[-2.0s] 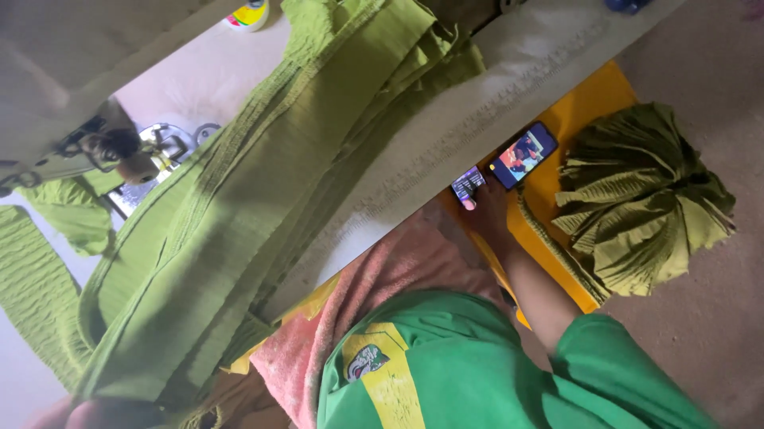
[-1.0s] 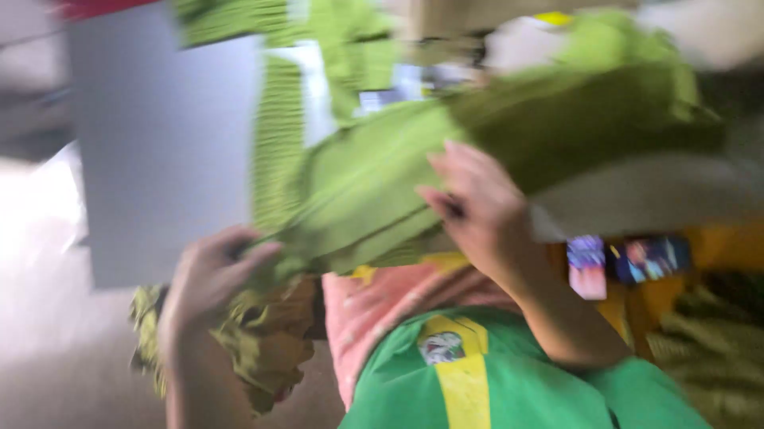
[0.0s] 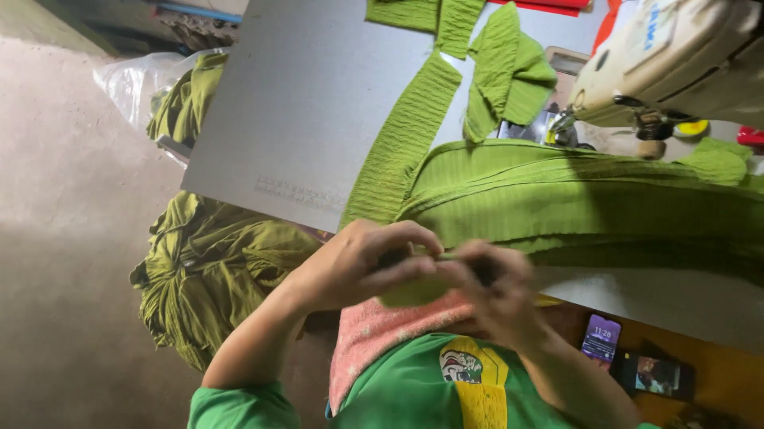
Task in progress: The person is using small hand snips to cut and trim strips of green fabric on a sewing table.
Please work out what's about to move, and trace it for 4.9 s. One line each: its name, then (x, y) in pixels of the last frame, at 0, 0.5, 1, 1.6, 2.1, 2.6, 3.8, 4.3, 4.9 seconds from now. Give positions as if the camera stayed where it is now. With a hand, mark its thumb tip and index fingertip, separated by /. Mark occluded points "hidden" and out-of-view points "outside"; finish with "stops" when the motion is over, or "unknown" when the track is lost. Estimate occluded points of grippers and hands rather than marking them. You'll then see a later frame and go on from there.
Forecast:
black thread snips: (480, 269) hidden hidden (428, 264) (464, 281) hidden (445, 286) (668, 289) outside
green fabric strip: (400, 149) (605, 212) (578, 225) (583, 222) (583, 222) hidden hidden hidden hidden
green fabric strip: (460, 24) (460, 24) (460, 24) (460, 24) (460, 24) (603, 245) (595, 225) stops
green fabric strip: hidden hidden hidden hidden hidden (454, 30) (389, 133) (410, 122) (595, 292)
left hand: (427, 264)/(441, 248) (402, 217)/(405, 214) (376, 215)/(374, 225) (371, 235)/(370, 232) (403, 283)/(409, 281) (399, 236)/(386, 240) (377, 250)/(389, 235) (454, 306)/(462, 260) (468, 302)/(468, 292)

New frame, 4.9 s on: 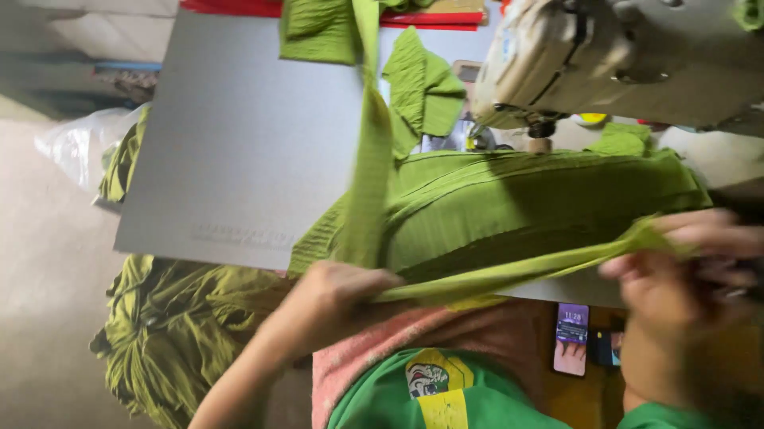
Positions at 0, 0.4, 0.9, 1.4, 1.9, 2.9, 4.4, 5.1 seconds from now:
black thread snips: (716, 272) (731, 206) (457, 307) (344, 285) (351, 282) hidden (643, 254) (680, 197)
green fabric strip: (513, 274) (510, 208) (502, 201) (502, 201) (502, 201) hidden hidden hidden
green fabric strip: (370, 155) (361, 147) (344, 163) (327, 170) (325, 175) (521, 226) (491, 201) hidden
green fabric strip: hidden hidden hidden hidden hidden (279, 156) (278, 180) (515, 228)
left hand: (401, 305)/(400, 295) (338, 232)/(325, 246) (319, 241)/(317, 241) (303, 254)/(315, 238) (310, 263)/(311, 246) (222, 254)/(234, 273) (339, 304)/(324, 306) (300, 275)/(306, 283)
right hand: (648, 253)/(658, 255) (707, 184)/(718, 192) (475, 295)/(427, 287) (340, 256)/(325, 292) (355, 258)/(347, 300) outside (584, 234)/(587, 246) (708, 197)/(703, 197)

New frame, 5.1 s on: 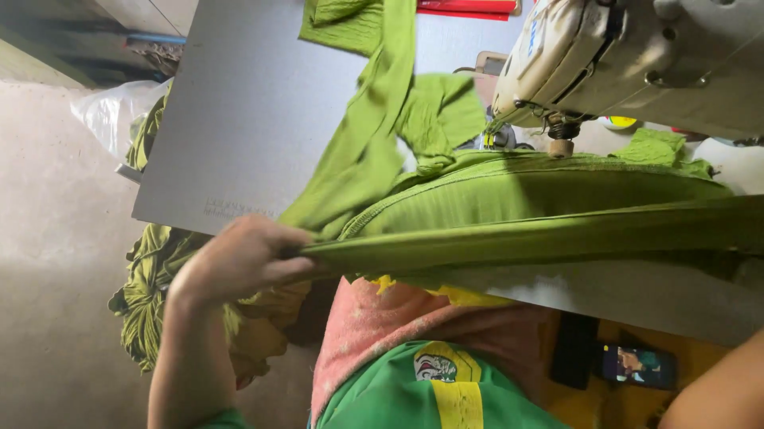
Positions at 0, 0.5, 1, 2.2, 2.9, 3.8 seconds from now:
black thread snips: (724, 224) (744, 198) (503, 229) (374, 277) (750, 272) hidden
green fabric strip: (537, 238) (529, 228) (519, 223) (525, 225) stops
green fabric strip: (352, 155) (274, 214) (234, 210) (226, 210) (495, 285) (538, 253)
left hand: (315, 267)/(320, 275) (281, 227)/(273, 240) (307, 226)/(288, 245) (307, 247)/(311, 246) (330, 323)/(332, 331) (300, 270)/(291, 283)
right hand: (753, 225)/(747, 224) (724, 193)/(753, 183) (498, 227)/(500, 208) (374, 244)/(358, 285) (692, 242)/(706, 258) outside

